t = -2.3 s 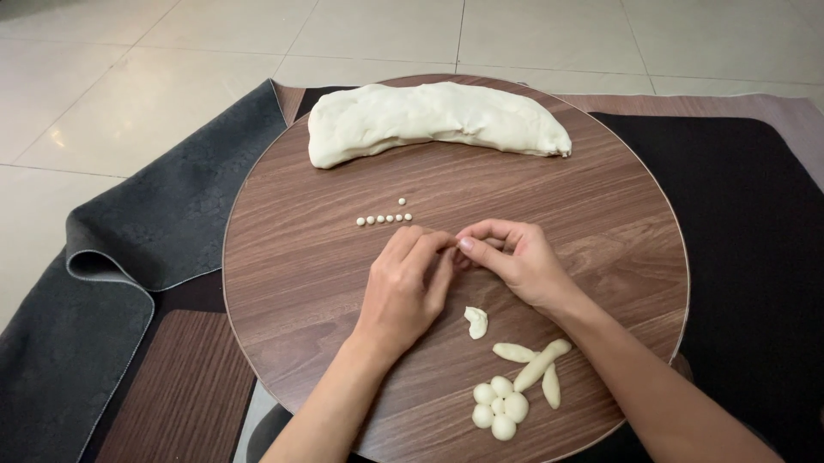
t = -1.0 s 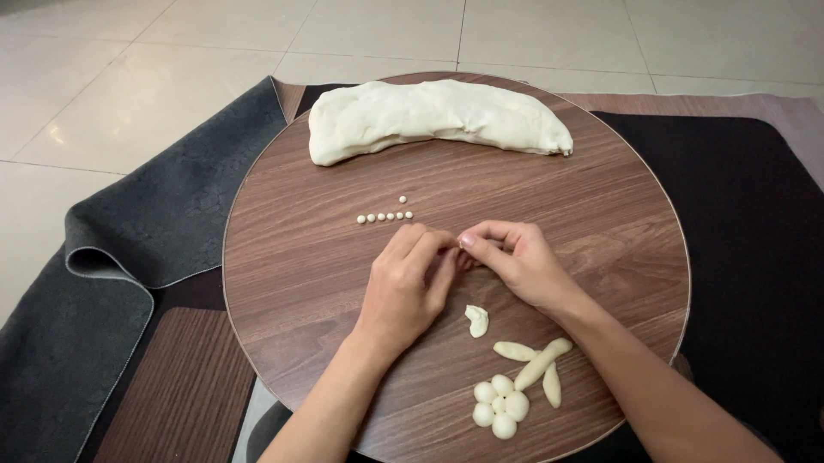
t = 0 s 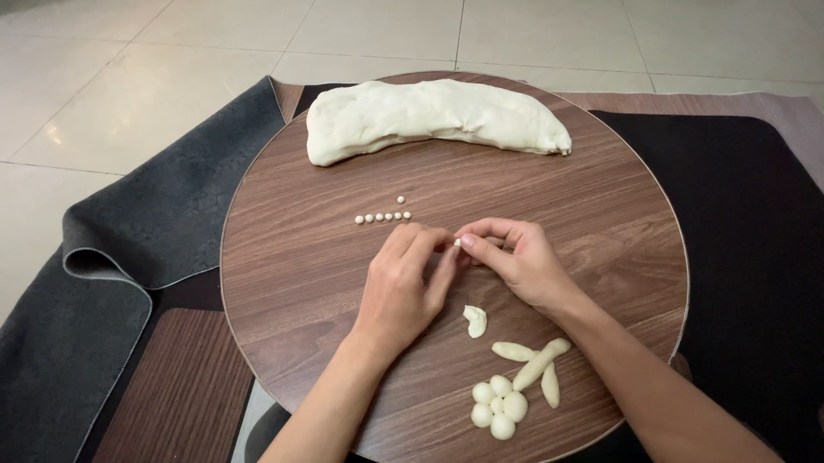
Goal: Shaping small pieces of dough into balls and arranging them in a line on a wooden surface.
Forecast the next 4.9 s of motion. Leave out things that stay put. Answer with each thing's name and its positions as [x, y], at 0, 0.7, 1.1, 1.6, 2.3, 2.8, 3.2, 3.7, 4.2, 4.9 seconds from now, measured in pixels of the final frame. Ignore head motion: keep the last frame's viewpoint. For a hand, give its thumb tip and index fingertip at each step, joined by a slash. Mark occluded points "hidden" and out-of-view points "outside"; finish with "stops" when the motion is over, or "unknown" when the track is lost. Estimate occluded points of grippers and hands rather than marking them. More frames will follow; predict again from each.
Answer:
tiny dough ball: [457, 242] [457, 240] [460, 235] [462, 235] [447, 215] [408, 206] [404, 210] stops
left hand: [453, 251]/[452, 244] [448, 249]/[452, 246] [449, 251]/[458, 244] [444, 246]/[457, 235] [300, 198]/[306, 177] [325, 208]/[325, 191] [323, 208]/[325, 190] [323, 209]/[324, 191] [323, 210]/[325, 192] [356, 213]/[366, 199]
right hand: [462, 240]/[452, 234] [464, 239]/[452, 233] [469, 235]/[462, 225] [468, 236]/[461, 226] [446, 219]/[443, 205] [410, 206]/[402, 187] [409, 204]/[399, 194] [407, 205]/[400, 202] [408, 206]/[402, 207] [407, 211]/[403, 209]

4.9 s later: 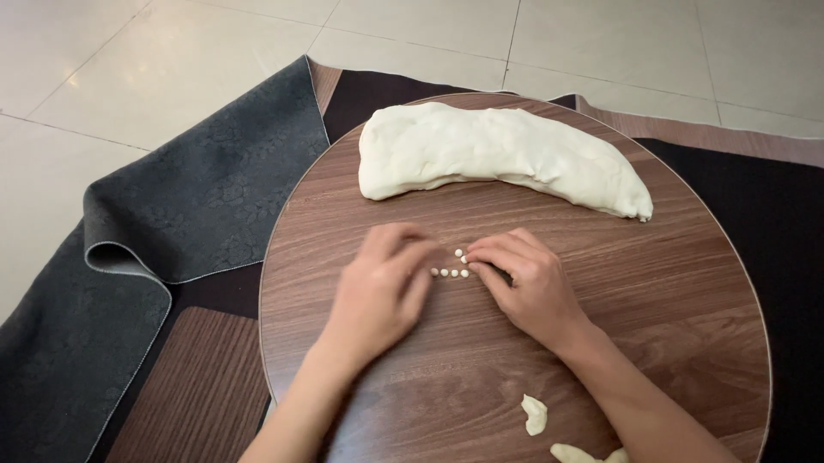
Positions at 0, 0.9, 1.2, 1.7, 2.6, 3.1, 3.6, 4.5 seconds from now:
curved dough scrap: [534, 414] [534, 414] [534, 414] [534, 414] [534, 414] [539, 418] [547, 350] [547, 343]
left hand: [425, 267]/[438, 252] [454, 269]/[462, 261] [455, 268]/[459, 263] [453, 268]/[458, 260] [443, 266]/[453, 251] [535, 420]/[536, 392] [545, 357]/[546, 336] [543, 354]/[545, 339]

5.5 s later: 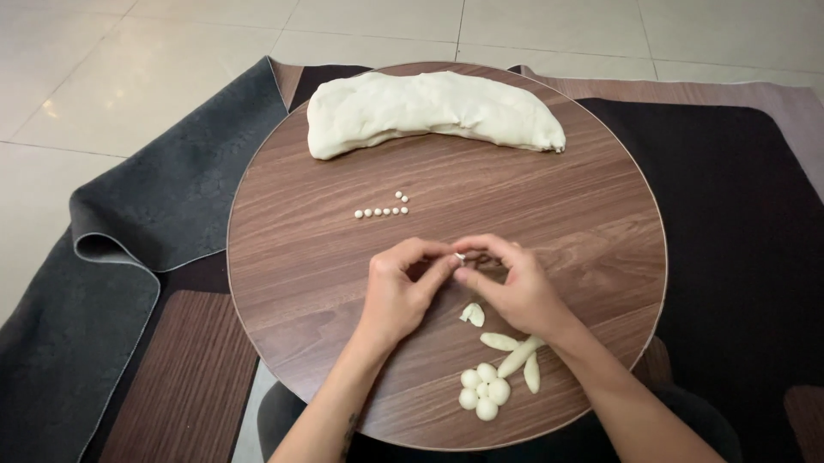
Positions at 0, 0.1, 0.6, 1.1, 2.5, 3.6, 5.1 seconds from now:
tiny dough ball: [460, 257] [462, 257] [461, 257] [463, 264] [444, 250] [444, 251] [452, 251]
left hand: [456, 264]/[456, 251] [457, 265]/[460, 254] [457, 266]/[458, 255] [459, 270]/[461, 264] [436, 255]/[445, 247] [434, 254]/[445, 248] [447, 253]/[453, 250]
right hand: [451, 279]/[448, 248] [453, 271]/[452, 252] [460, 273]/[459, 265] [466, 264]/[460, 271] [459, 273]/[459, 272] [475, 267]/[477, 265] [453, 257]/[448, 235]

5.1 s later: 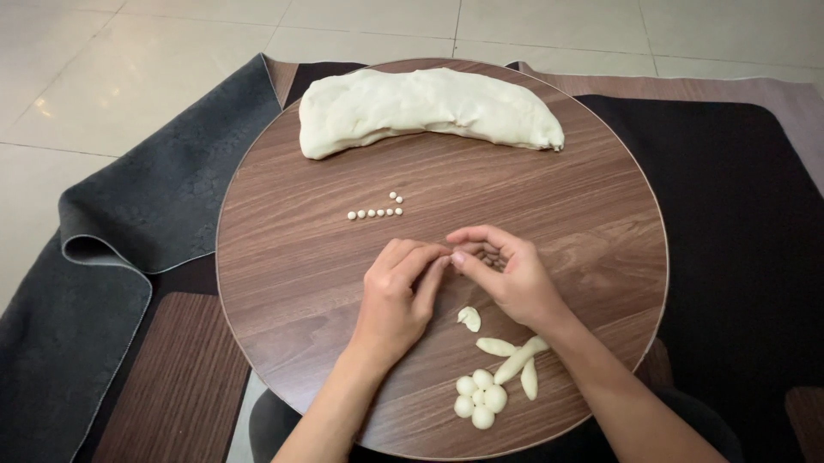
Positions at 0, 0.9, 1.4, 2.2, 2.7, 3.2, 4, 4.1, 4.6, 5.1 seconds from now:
tiny dough ball: [452, 255] [453, 257] [451, 255] [456, 258] [467, 261] [476, 264] [470, 261] [469, 261] [464, 259] [462, 257]
left hand: [447, 257]/[452, 254] [442, 260]/[453, 252] [443, 260]/[449, 256] [448, 262]/[452, 259] [448, 270]/[453, 263] [458, 281]/[457, 272] [452, 267]/[451, 258] stops
right hand: [453, 261]/[448, 238] [455, 258]/[451, 244] [453, 258]/[452, 243] [456, 256]/[454, 234] [459, 258]/[457, 234] [490, 265]/[486, 242] [481, 254]/[470, 239] [473, 251]/[468, 232] stops

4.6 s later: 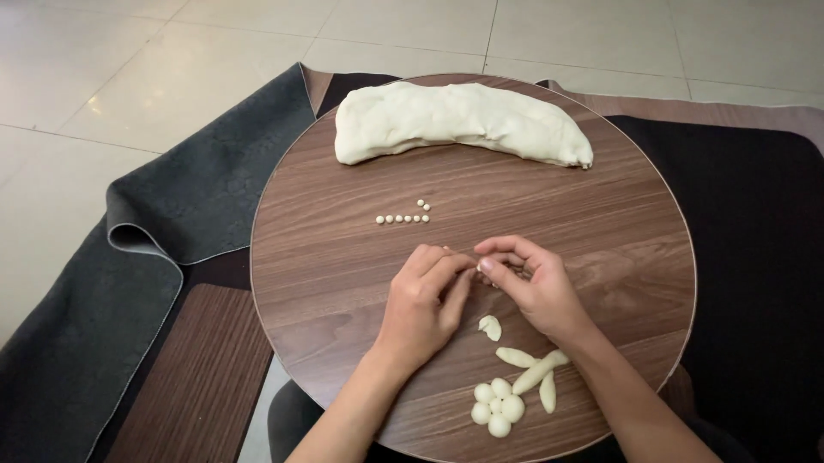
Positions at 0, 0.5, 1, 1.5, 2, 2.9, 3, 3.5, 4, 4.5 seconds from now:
tiny dough ball: [479, 268] [477, 265] [477, 265] [478, 265] [476, 266] [478, 265] [478, 265] [480, 259] [474, 242] [418, 212]
left hand: [470, 271]/[473, 267] [472, 272]/[473, 267] [471, 271]/[470, 267] [470, 272]/[471, 266] [470, 272]/[471, 268] [472, 273]/[474, 269] [471, 272]/[472, 268] [471, 275]/[478, 267] [375, 234]/[382, 219] [338, 225]/[342, 210]
right hand: [483, 266]/[479, 245] [487, 262]/[481, 242] [482, 262]/[479, 241] [486, 262]/[480, 242] [484, 264]/[479, 242] [480, 272]/[482, 241] [479, 272]/[481, 241] [485, 263]/[487, 239] [481, 239]/[476, 231] [424, 218]/[418, 211]

